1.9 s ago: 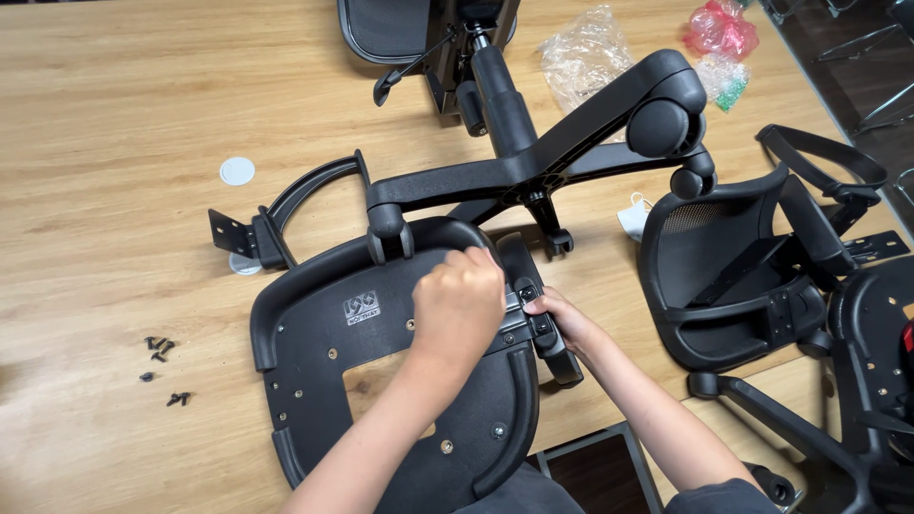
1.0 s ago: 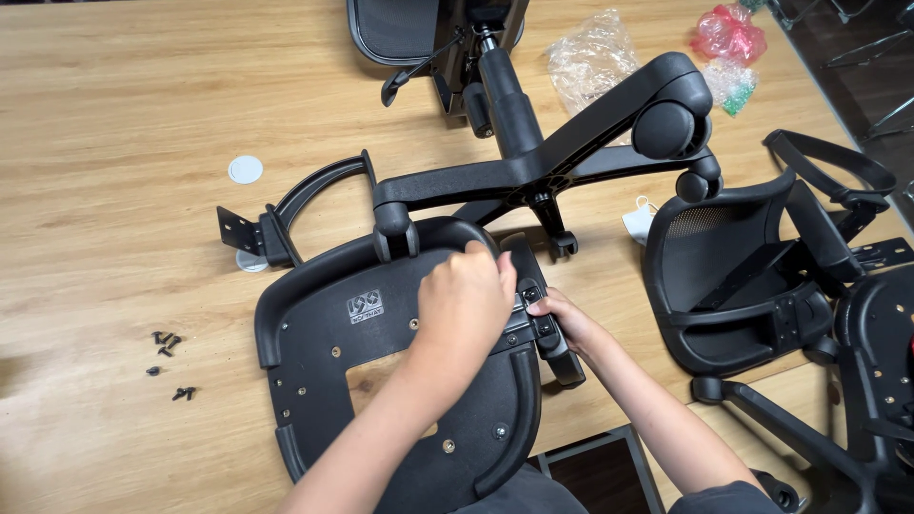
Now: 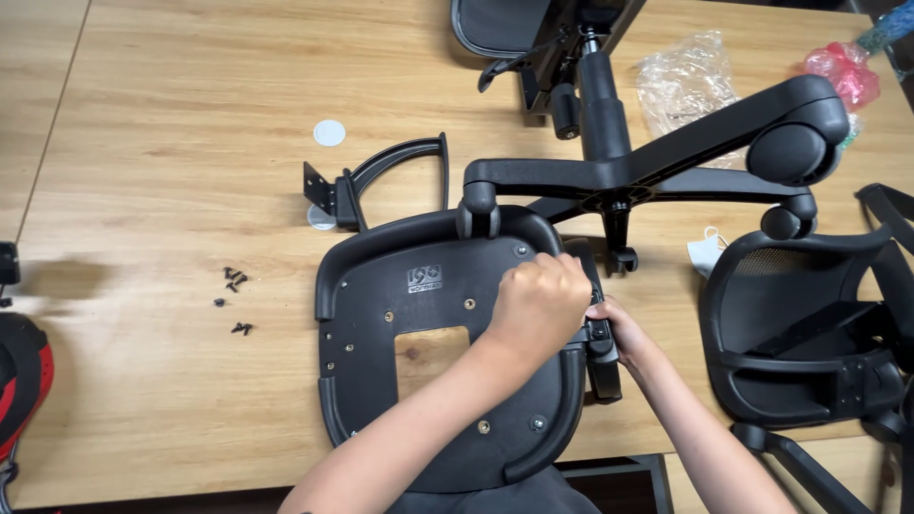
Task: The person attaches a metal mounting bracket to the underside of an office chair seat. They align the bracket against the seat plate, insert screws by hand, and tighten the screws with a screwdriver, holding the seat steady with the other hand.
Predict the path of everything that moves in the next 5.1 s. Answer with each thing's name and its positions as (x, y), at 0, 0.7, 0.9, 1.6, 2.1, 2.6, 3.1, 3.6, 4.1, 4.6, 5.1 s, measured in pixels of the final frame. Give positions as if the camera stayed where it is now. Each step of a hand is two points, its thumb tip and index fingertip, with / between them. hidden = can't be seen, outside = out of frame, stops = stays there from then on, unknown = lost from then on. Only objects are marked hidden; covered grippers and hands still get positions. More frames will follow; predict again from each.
blue and grey screwdriver: hidden hidden hidden hidden hidden (547, 322) (552, 323) (556, 324) (577, 345) (605, 372) (604, 362)
left hand: (569, 264)/(551, 284) (585, 292)/(553, 285) (576, 270)/(549, 285) (558, 316)/(535, 334) (561, 300)/(538, 321) (527, 272)/(512, 292) (568, 278)/(549, 286) (541, 274)/(524, 291) (599, 363)/(608, 326) (639, 397)/(625, 318) (638, 373)/(616, 322)

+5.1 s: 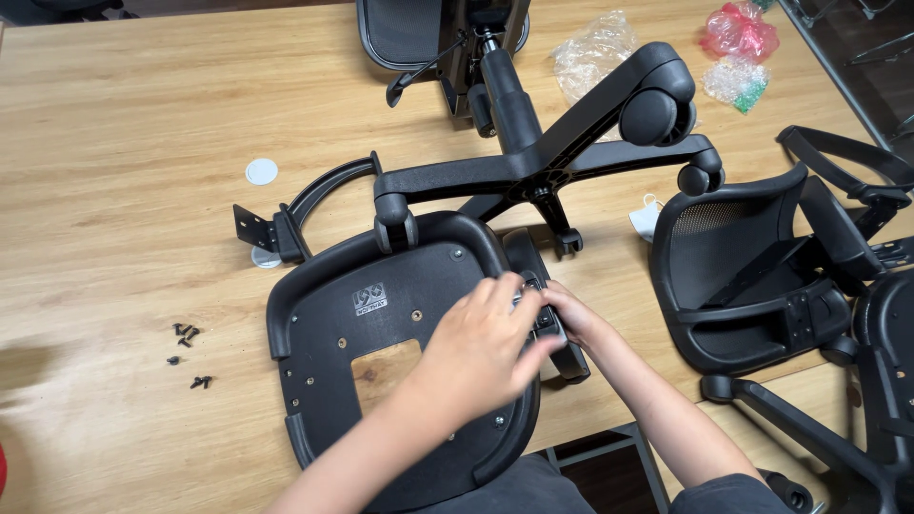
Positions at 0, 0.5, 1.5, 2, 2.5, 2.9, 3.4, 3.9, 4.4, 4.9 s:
blue and grey screwdriver: (526, 340) hidden hidden hidden hidden hidden hidden hidden hidden (493, 322)
left hand: (557, 344)/(531, 299) (538, 337)/(523, 304) (541, 335)/(500, 344) (518, 293)/(495, 317) (512, 277)/(483, 296) (513, 296)/(485, 314) (517, 297)/(487, 304) (471, 337)/(472, 339) (464, 304)/(455, 307) (468, 322)/(472, 308)

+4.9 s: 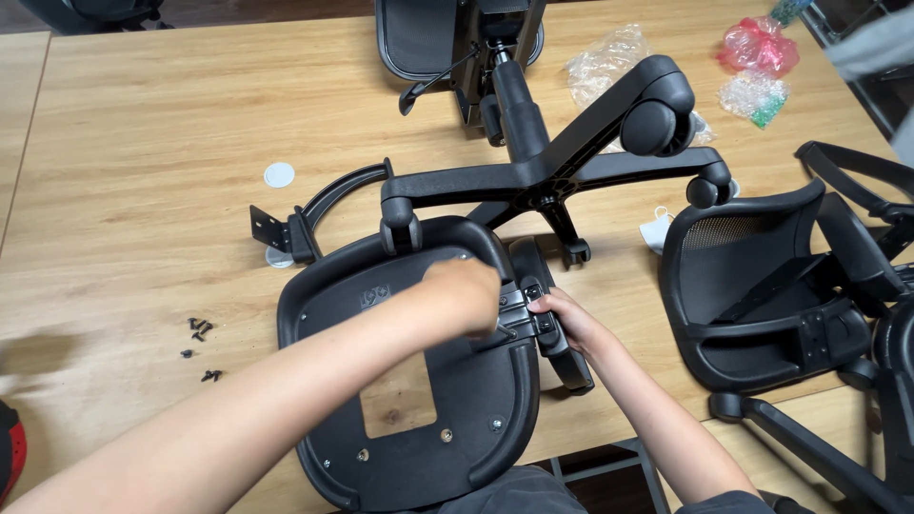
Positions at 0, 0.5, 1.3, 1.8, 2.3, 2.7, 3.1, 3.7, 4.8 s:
blue and grey screwdriver: (493, 327) (496, 318) (502, 302) (440, 333) (466, 282) (458, 295) (481, 299) (499, 302) (452, 298)
black loop armrest with metal mounting bracket: (544, 317) (546, 318) (546, 317) (390, 271) stops
left hand: (468, 327)/(472, 313) (489, 325)/(487, 326) (480, 313)/(497, 290) (434, 358)/(424, 306) (376, 377)/(365, 367) (466, 312)/(464, 306) (467, 307)/(468, 282) (409, 258)/(390, 233) (404, 259)/(388, 241)
right hand: (534, 304)/(518, 301) (535, 305)/(519, 301) (541, 289)/(529, 296) (457, 349)/(434, 315) (446, 303)/(450, 286) (448, 316)/(456, 282) (487, 318)/(500, 294) (505, 317)/(520, 292) (454, 314)/(456, 281)

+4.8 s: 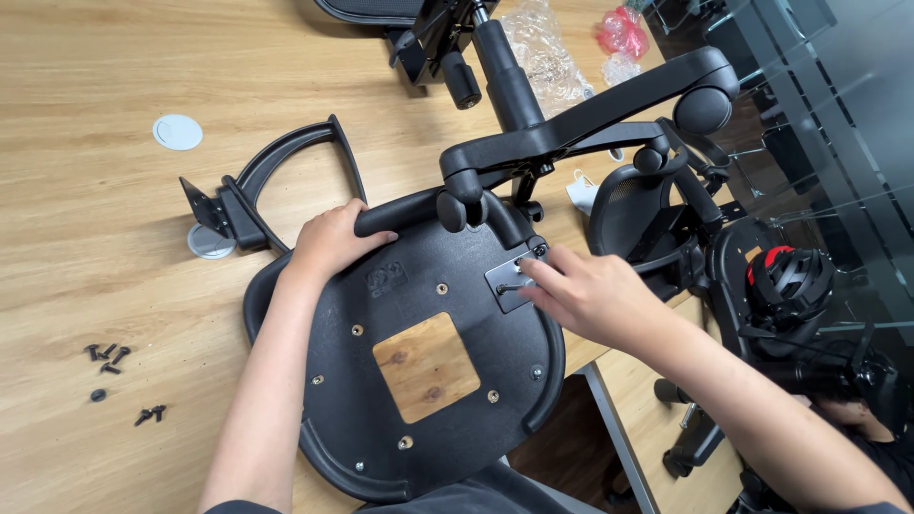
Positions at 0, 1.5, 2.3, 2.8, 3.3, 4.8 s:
blue and grey screwdriver: (523, 287) (534, 284) (550, 282) (541, 267) (530, 282) (495, 289)
left hand: (397, 241)/(365, 220) (396, 243)/(363, 224) (534, 296)/(524, 272) (529, 288)/(540, 261) (515, 289)/(526, 254) (509, 298)/(511, 285)
right hand: (526, 302)/(527, 269) (529, 295)/(533, 261) (540, 300)/(544, 270) (530, 286)/(545, 257) (519, 290)/(540, 261) (502, 306)/(516, 290)

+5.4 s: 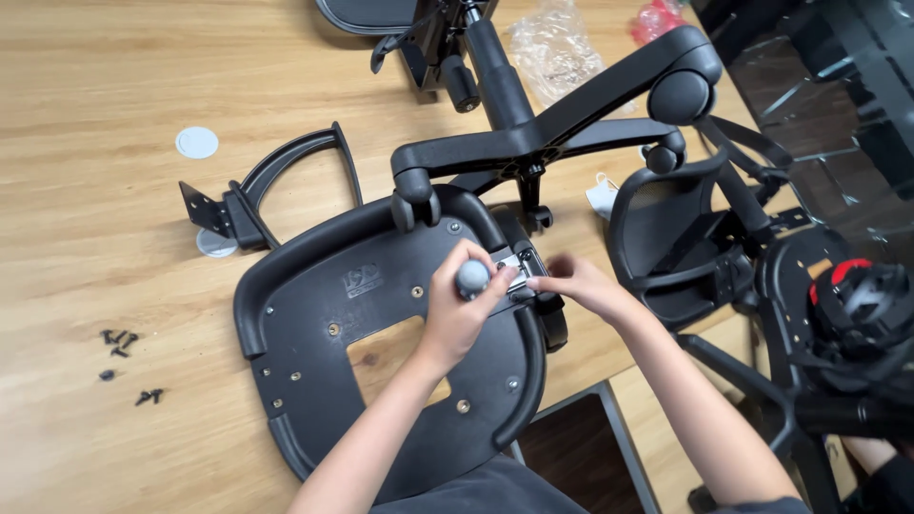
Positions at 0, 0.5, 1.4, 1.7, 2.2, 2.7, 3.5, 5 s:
blue and grey screwdriver: (473, 278) (464, 296) (461, 299) (454, 294) (491, 290) (496, 298) (500, 296) (492, 290)
black loop armrest with metal mounting bracket: (531, 276) (544, 271) (553, 258) (553, 261) (551, 263) (549, 265) stops
left hand: (510, 269)/(492, 273) (492, 278)/(481, 298) (491, 280)/(481, 300) (481, 277)/(473, 296) (521, 288)/(476, 271) (520, 289)/(476, 302) (510, 311)/(476, 322) (443, 290)/(438, 292)
right hand: (534, 278)/(549, 255) (539, 282)/(510, 269) (549, 273)/(521, 262) (549, 273)/(521, 264) (548, 273)/(520, 265) stops

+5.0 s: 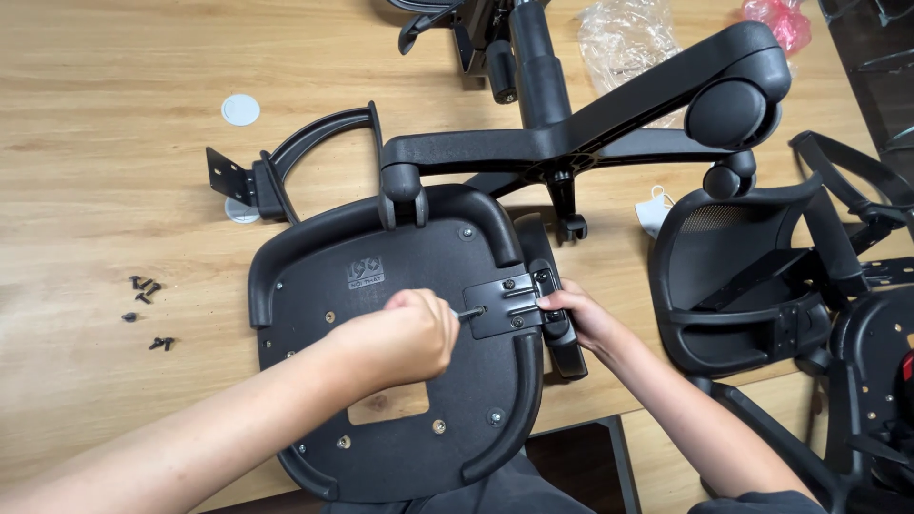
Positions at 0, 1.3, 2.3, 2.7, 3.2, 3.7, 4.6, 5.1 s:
blue and grey screwdriver: (460, 316) (469, 311) (183, 370) (181, 398) (180, 394) (131, 324) stops
black office chair seat: (396, 344) (396, 344) (396, 344) (396, 344) (396, 344) (405, 345) (392, 331) (480, 437)
black loop armrest with metal mounting bracket: (547, 296) (545, 301) (546, 291) (539, 295) (539, 295) (539, 295) (552, 248) (597, 299)
left hand: (412, 306)/(404, 308) (402, 319)/(400, 320) (192, 391)/(189, 405) (199, 411)/(185, 422) (206, 407)/(176, 419) (200, 339)/(167, 327) (289, 312)/(284, 293) (354, 440)/(369, 400)
right hand: (544, 301)/(520, 287) (537, 300)/(516, 287) (540, 281)/(531, 279) (491, 308)/(498, 296) (270, 298)/(284, 286) (312, 282)/(337, 244) (369, 278)/(381, 270) (748, 431)/(659, 408)

